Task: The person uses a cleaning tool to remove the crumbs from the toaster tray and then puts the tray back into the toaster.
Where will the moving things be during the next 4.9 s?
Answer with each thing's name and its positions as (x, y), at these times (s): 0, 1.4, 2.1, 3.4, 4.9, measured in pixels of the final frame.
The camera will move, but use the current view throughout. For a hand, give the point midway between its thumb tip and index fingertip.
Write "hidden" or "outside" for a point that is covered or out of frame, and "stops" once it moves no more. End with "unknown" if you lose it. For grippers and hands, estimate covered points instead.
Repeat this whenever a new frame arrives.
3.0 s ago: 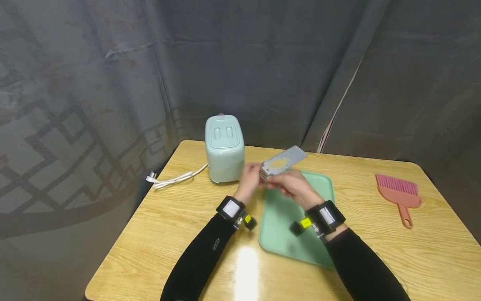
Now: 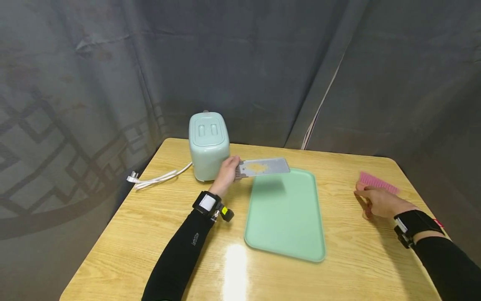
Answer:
gray toaster crumb tray: (264, 167) (265, 168) (265, 170) (274, 177) (268, 178)
pink hand brush: hidden (365, 187) hidden (280, 160) (301, 167)
left hand: (243, 159) (244, 160) (245, 160) (254, 167) (252, 168)

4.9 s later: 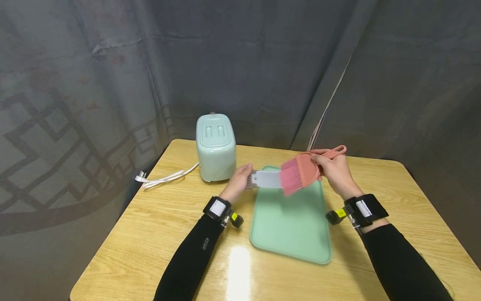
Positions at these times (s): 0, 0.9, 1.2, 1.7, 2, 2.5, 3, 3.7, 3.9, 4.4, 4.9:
pink hand brush: (307, 169) (323, 171) (323, 168) (290, 165) (282, 167) (288, 170) (302, 171) (320, 172) (322, 172) (323, 169) (289, 166)
right hand: (316, 153) (333, 156) (333, 152) (299, 148) (290, 151) (296, 154) (311, 155) (330, 156) (332, 156) (333, 151) (299, 148)

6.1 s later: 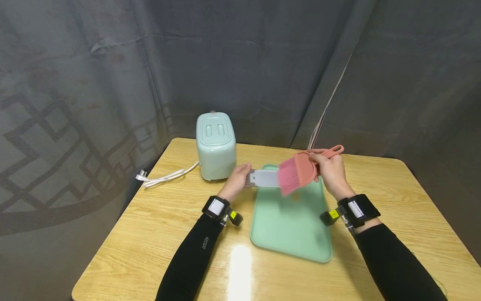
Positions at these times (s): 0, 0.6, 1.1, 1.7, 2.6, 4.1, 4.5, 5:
pink hand brush: (305, 169) (318, 170) (323, 168) (297, 163) (297, 169) (326, 169) (319, 164) (285, 167)
right hand: (315, 151) (328, 153) (333, 151) (307, 145) (306, 151) (336, 151) (330, 145) (295, 148)

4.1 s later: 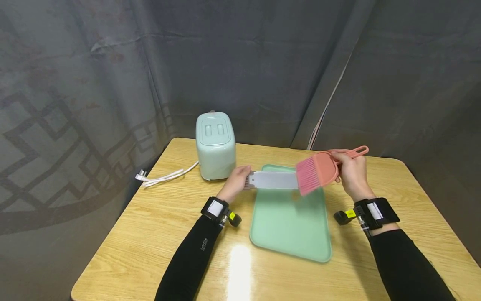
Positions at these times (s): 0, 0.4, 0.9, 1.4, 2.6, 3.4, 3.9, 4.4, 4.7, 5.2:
pink hand brush: (325, 169) (319, 164) (285, 167) (284, 170) (319, 171) (313, 164) (286, 169) (295, 171) (305, 172) (318, 172)
right hand: (335, 150) (329, 145) (294, 148) (293, 152) (329, 153) (323, 147) (295, 151) (304, 153) (314, 153) (328, 154)

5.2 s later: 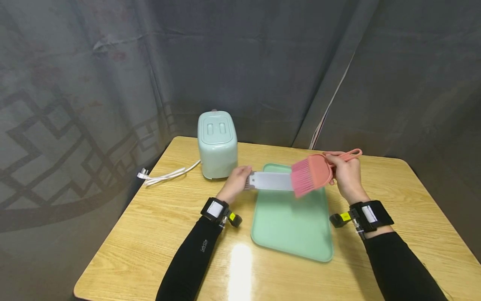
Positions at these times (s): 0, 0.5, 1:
pink hand brush: (319, 171) (326, 170) (322, 161)

